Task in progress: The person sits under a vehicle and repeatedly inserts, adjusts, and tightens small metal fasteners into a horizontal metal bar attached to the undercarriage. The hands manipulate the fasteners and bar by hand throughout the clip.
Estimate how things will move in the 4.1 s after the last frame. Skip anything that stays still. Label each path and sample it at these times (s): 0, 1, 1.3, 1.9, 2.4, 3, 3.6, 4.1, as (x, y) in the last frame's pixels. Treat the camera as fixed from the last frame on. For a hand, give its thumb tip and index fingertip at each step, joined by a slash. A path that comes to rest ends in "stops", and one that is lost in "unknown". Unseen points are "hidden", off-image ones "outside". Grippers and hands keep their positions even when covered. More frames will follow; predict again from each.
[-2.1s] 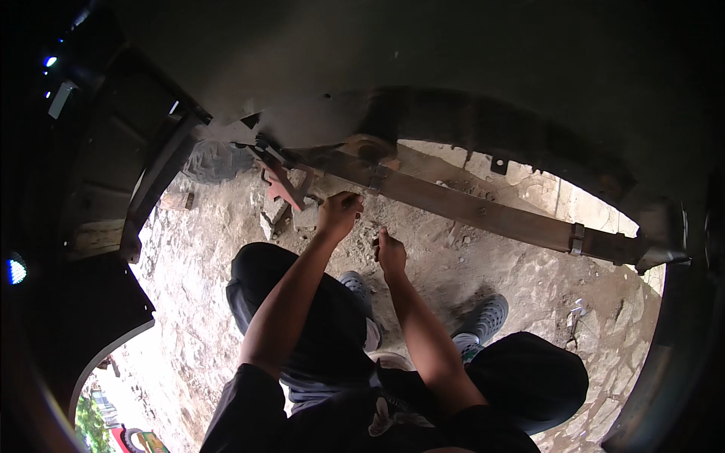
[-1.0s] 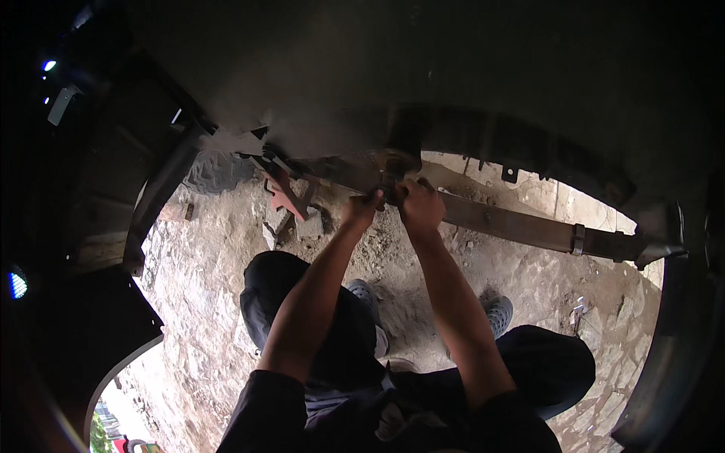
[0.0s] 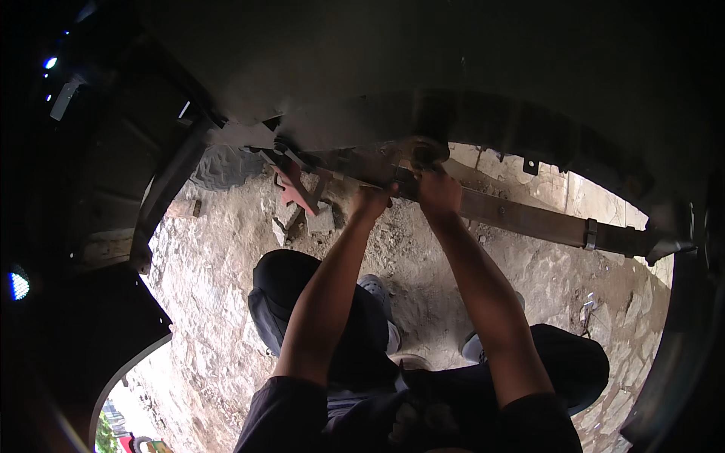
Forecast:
left hand: (400, 187)/(389, 188) (399, 184)/(385, 184) (396, 183)/(386, 180) (393, 182)/(389, 187) (396, 186)/(400, 203) (397, 186)/(403, 203) (397, 186)/(401, 199) (395, 187)/(394, 198)
right hand: (426, 178)/(425, 177) (468, 201)/(467, 191) (490, 208)/(490, 202) (452, 199)/(450, 201) (431, 200)/(431, 195) (439, 199)/(439, 197) (442, 200)/(441, 197) (432, 196)/(429, 194)

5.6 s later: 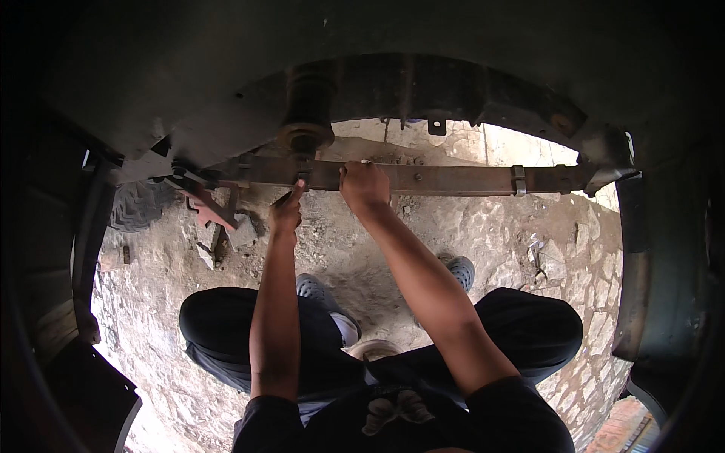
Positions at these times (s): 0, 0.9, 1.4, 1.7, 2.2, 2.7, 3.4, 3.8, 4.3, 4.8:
folded reddish-brown sandpaper piece: hidden hidden hidden hidden hidden hidden (381, 181) (357, 179) (327, 177) (345, 181)
left hand: (302, 183)/(301, 196) (293, 183)/(296, 200) (307, 216)/(304, 222) (318, 216)/(319, 220) (285, 218)/(293, 216) (281, 226)/(284, 220) (306, 183)/(307, 195) stops
right hand: (347, 169)/(354, 172) (374, 176)/(375, 175) (338, 177)/(340, 171) (369, 179)/(374, 176) (351, 182)/(349, 175) (350, 182)/(351, 174) (380, 187)/(378, 181) (364, 188)/(358, 178) (337, 185)/(333, 178) (347, 191)/(344, 179)

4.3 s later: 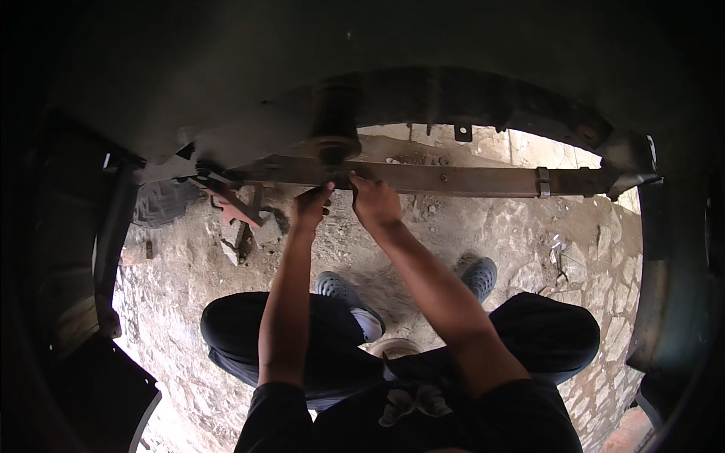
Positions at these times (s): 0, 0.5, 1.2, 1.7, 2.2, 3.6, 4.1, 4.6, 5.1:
folded reddish-brown sandpaper piece: (352, 177) (369, 181) (406, 187) (380, 241) (367, 223) hidden hidden hidden hidden
left hand: (331, 184)/(328, 192) (330, 185)/(327, 192) (333, 189)/(337, 194) (369, 223)/(368, 226) (354, 209)/(365, 215) (342, 165)/(329, 189) (348, 166)/(336, 188) (353, 158)/(345, 181) (361, 169)/(350, 187)
right hand: (362, 184)/(358, 177) (372, 190)/(369, 178) (409, 194)/(404, 182) (383, 246)/(384, 232) (379, 241)/(386, 213) (405, 221)/(420, 202) (423, 214)/(429, 198) (453, 205)/(459, 187) (455, 204)/(460, 187)

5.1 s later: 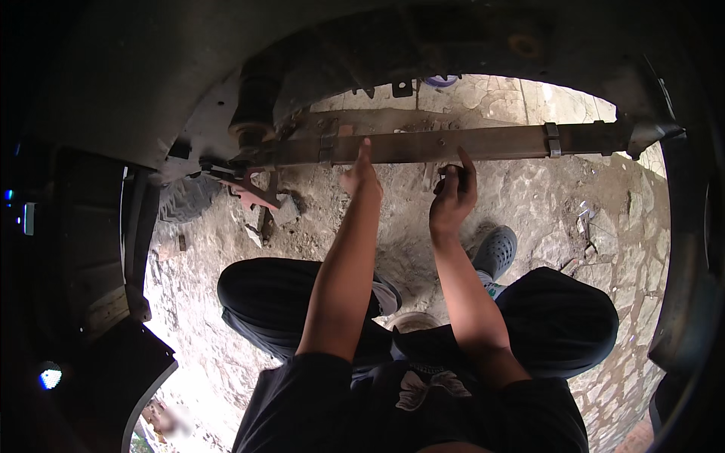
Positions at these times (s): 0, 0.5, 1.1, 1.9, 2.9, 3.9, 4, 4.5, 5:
left hand: (364, 143)/(356, 162) (371, 139)/(362, 156) (378, 135)/(373, 151) (386, 142)/(390, 162) (405, 137)/(369, 177) (412, 135)/(379, 147) (412, 143)/(376, 148) (418, 149)/(392, 150) (411, 156)/(405, 156)
right hand: (453, 169)/(458, 151) (454, 169)/(459, 152) (460, 171)/(464, 154) (471, 176)/(486, 158) (472, 175)/(487, 156) (488, 178)/(484, 164) (489, 178)/(485, 164) (483, 178)/(477, 165) (479, 179)/(471, 168)

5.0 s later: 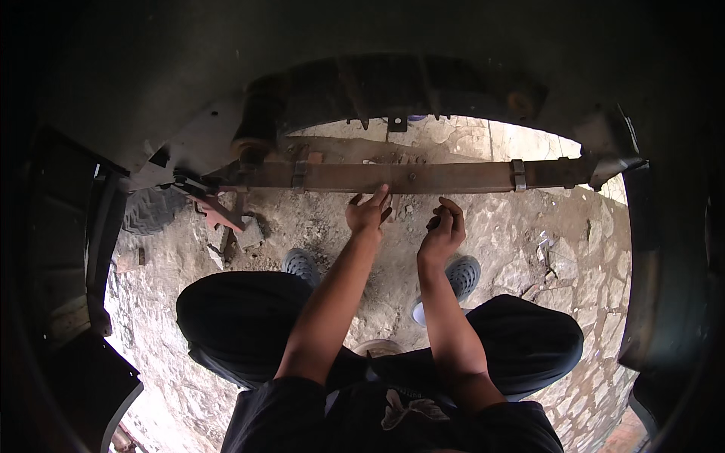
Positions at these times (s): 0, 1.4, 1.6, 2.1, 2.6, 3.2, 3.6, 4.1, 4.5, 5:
folded reddish-brown sandpaper piece: (386, 204) (389, 244) (388, 245) (390, 259) (388, 258) (382, 257) stops
left hand: (381, 187)/(373, 188) (353, 224)/(357, 221) (364, 228)/(373, 226) (385, 272)/(390, 264) (393, 278)/(387, 268) (373, 253)/(375, 241) (374, 251)/(377, 245) (376, 249)/(381, 244) (373, 250)/(371, 241) (372, 252)/(375, 248)
right hand: (446, 212)/(439, 201) (391, 218)/(381, 210) (393, 223)/(387, 215) (397, 244)/(393, 242) (386, 257)/(386, 250) (385, 249)/(382, 241) (390, 247)/(390, 238) (387, 249)/(392, 240) (381, 255)/(384, 248) (379, 257)/(384, 250)

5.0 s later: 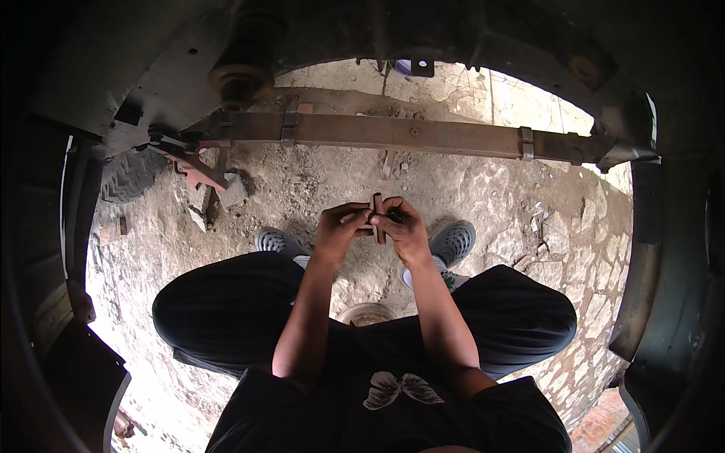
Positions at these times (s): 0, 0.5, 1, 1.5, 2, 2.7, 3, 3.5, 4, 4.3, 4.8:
folded reddish-brown sandpaper piece: (378, 215) (376, 211) (382, 206) (409, 157) (394, 146) (381, 140) (377, 139) (370, 143) (380, 153) (389, 149) (344, 138)
left hand: (368, 211)/(371, 207) (372, 211)/(376, 210) (374, 207)/(371, 200) (279, 145)/(272, 159) (292, 131)/(300, 142) stops
right hand: (375, 217)/(381, 210) (372, 221)/(384, 212) (384, 206)/(384, 203) (409, 161)/(410, 156) (393, 150)/(394, 142) (377, 150)/(376, 139) (375, 145)/(374, 136) (364, 144)/(365, 134) (388, 148)/(386, 141) (388, 152)/(388, 137) (350, 154)/(347, 135)

